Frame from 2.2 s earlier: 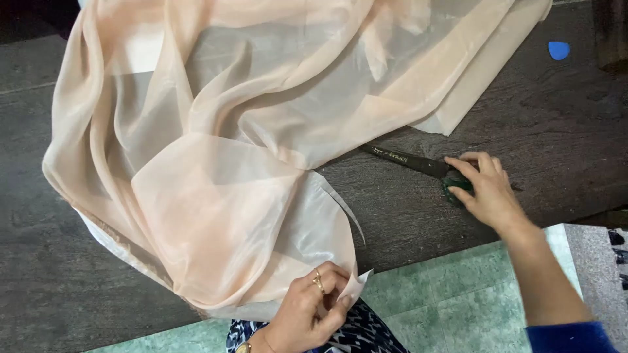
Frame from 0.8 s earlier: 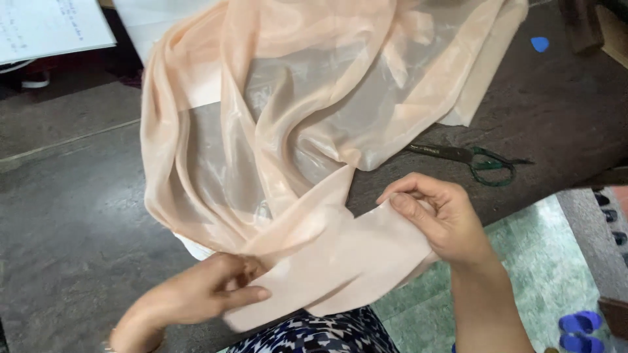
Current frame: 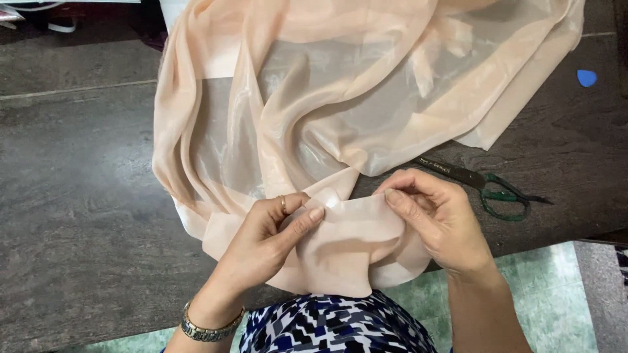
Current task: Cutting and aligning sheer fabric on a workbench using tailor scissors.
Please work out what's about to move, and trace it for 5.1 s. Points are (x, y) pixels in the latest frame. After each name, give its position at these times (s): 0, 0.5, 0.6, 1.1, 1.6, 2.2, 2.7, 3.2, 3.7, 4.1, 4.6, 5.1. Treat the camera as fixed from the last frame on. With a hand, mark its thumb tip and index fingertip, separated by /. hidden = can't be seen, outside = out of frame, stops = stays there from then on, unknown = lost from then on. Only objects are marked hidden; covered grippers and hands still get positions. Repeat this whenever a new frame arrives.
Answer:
left hand: (320, 210)/(291, 235) (312, 193)/(308, 225) (309, 191)/(296, 221) (306, 188)/(300, 216) (338, 218)/(317, 223) (329, 211)/(318, 215) (311, 215)/(309, 209) (279, 189)/(271, 217) (314, 221)/(300, 216) (312, 224)/(304, 222) (319, 224)/(295, 233) (318, 227)/(319, 231)
right hand: (388, 194)/(379, 199) (389, 195)/(381, 195) (386, 196)/(378, 193) (381, 200)/(373, 197) (378, 200)/(369, 201) (385, 198)/(376, 198) (392, 193)/(383, 194) (391, 201)/(384, 196) (388, 217)/(378, 213) (395, 222)/(378, 223) (472, 201)/(474, 165) (492, 221)/(480, 177)

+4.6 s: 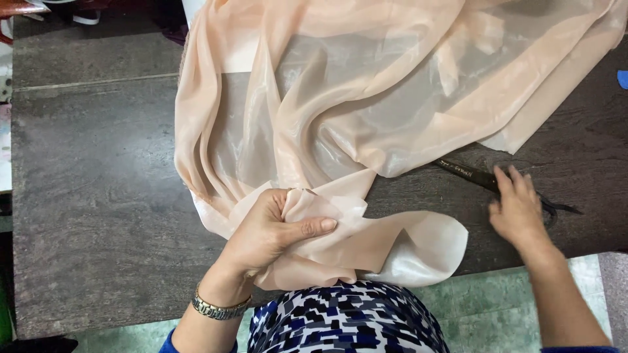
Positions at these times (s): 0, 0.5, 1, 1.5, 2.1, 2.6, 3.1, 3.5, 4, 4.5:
sheer peach fabric: (334, 116) (332, 117) (331, 117) (329, 114) (323, 115) stops
green-handled tailor scissors: (496, 184) (502, 187) (498, 197) (490, 183) (467, 252) (474, 254) (462, 260) (447, 256) stops
left hand: (334, 224)/(309, 231) (333, 227)/(333, 230) (333, 225)/(322, 233) (337, 230)/(298, 238) (318, 209)/(267, 220) (317, 212)/(269, 223) (328, 214)/(290, 229) (334, 213)/(320, 223) (336, 208)/(300, 224) (336, 209)/(328, 214)
right hand: (494, 204)/(498, 167) (514, 227)/(504, 179) (512, 236)/(515, 197) (483, 214)/(493, 201) (505, 275)/(474, 234) (513, 276)/(481, 236) (495, 281)/(456, 245) (481, 277)/(447, 258) (467, 274)/(476, 269) (488, 277)/(454, 248)

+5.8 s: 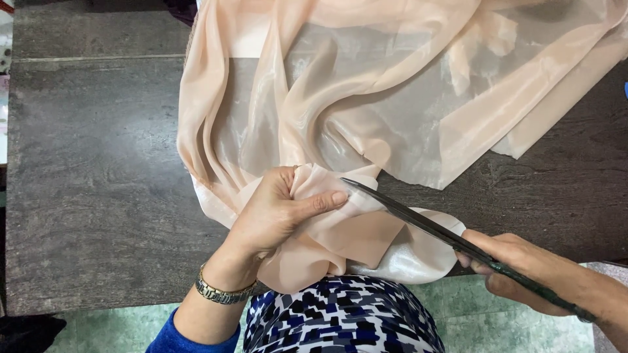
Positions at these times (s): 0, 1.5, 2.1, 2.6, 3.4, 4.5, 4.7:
sheer peach fabric: (338, 106) (336, 107) (336, 107) (335, 107) (336, 104) (357, 99) (342, 103)
green-handled tailor scissors: (467, 247) (469, 250) (468, 249) (467, 249) (493, 229) (556, 177) (556, 179)
left hand: (345, 197)/(341, 204) (326, 184)/(279, 196) (331, 193)/(293, 201) (333, 197)/(298, 205) (326, 190)/(291, 203) (333, 195)/(345, 186) (310, 199)/(324, 191)
right hand: (474, 275)/(456, 265) (472, 273)/(478, 279) (494, 277)/(467, 230) (497, 280)/(469, 233) (502, 259)/(485, 218) (531, 186)/(562, 189) (532, 184)/(561, 190)

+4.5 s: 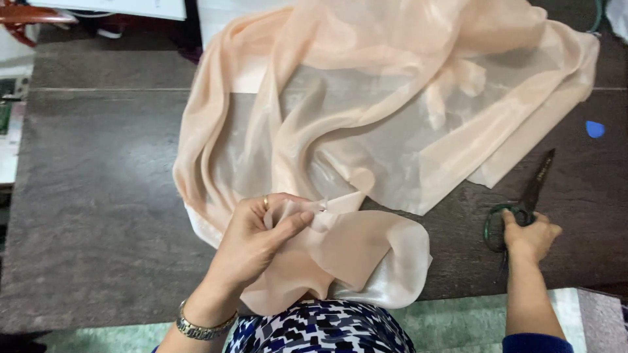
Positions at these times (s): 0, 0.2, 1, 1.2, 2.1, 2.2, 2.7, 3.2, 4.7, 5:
sheer peach fabric: (331, 132) (316, 136) (246, 143) (237, 146) (241, 143) stops
green-handled tailor scissors: (526, 204) (526, 205) (483, 207) stops
left hand: (309, 213)/(321, 206) (287, 216)/(301, 210) (182, 214)/(197, 207) (180, 222)/(189, 212) (196, 218)/(204, 213) (200, 218)/(205, 213) (203, 217)/(206, 217) (203, 215)/(208, 214) (205, 216)/(209, 219) (212, 222)/(207, 229)
right hand: (506, 212)/(534, 216) (505, 210)/(533, 217) (218, 230)/(220, 230) (200, 241)/(226, 259) (220, 221)/(218, 213) (221, 219)/(220, 212) (226, 220)/(225, 213) (229, 219)/(226, 211) (230, 219)/(230, 216) (233, 221)/(231, 217)

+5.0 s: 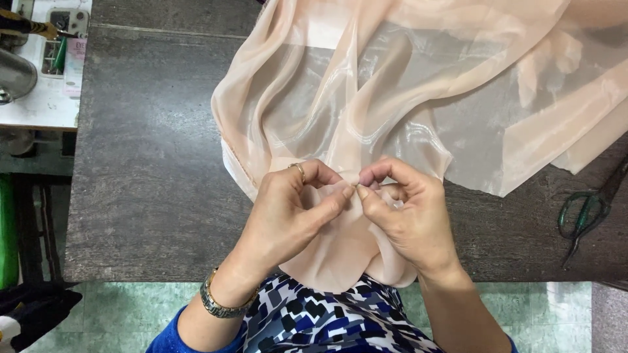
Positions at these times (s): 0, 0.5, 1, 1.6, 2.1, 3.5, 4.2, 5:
left hand: (353, 190)/(342, 198) (343, 192)/(345, 202) (343, 192)/(343, 203) (345, 193)/(341, 204) (346, 191)/(339, 204) (352, 196)/(353, 202) (339, 193)/(339, 195) (352, 202)/(355, 199)
right hand: (359, 191)/(359, 186) (358, 191)/(359, 191) (364, 191)/(365, 193) (367, 190)/(366, 190) (375, 188)/(371, 186) (356, 203)/(360, 193) (377, 189)/(381, 196) (374, 192)/(375, 197)

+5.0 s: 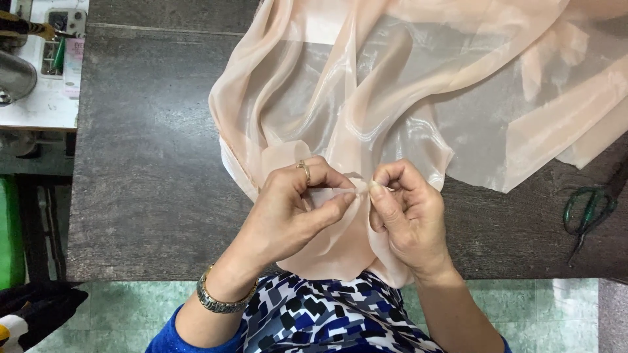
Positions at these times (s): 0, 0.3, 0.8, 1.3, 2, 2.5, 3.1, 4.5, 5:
left hand: (351, 198)/(354, 195) (340, 198)/(344, 197) (360, 199)/(360, 197) (357, 201)/(359, 197) (339, 196)/(341, 201) (348, 196)/(344, 203) (357, 199)/(355, 199) (345, 195)/(341, 196) (330, 192)/(331, 190)
right hand: (373, 187)/(374, 192) (373, 187)/(376, 195) (371, 189)/(372, 197) (374, 189)/(375, 199) (385, 181)/(386, 193) (382, 186)/(385, 196) (381, 180)/(380, 192) (392, 178)/(389, 189) (397, 175)/(396, 186)

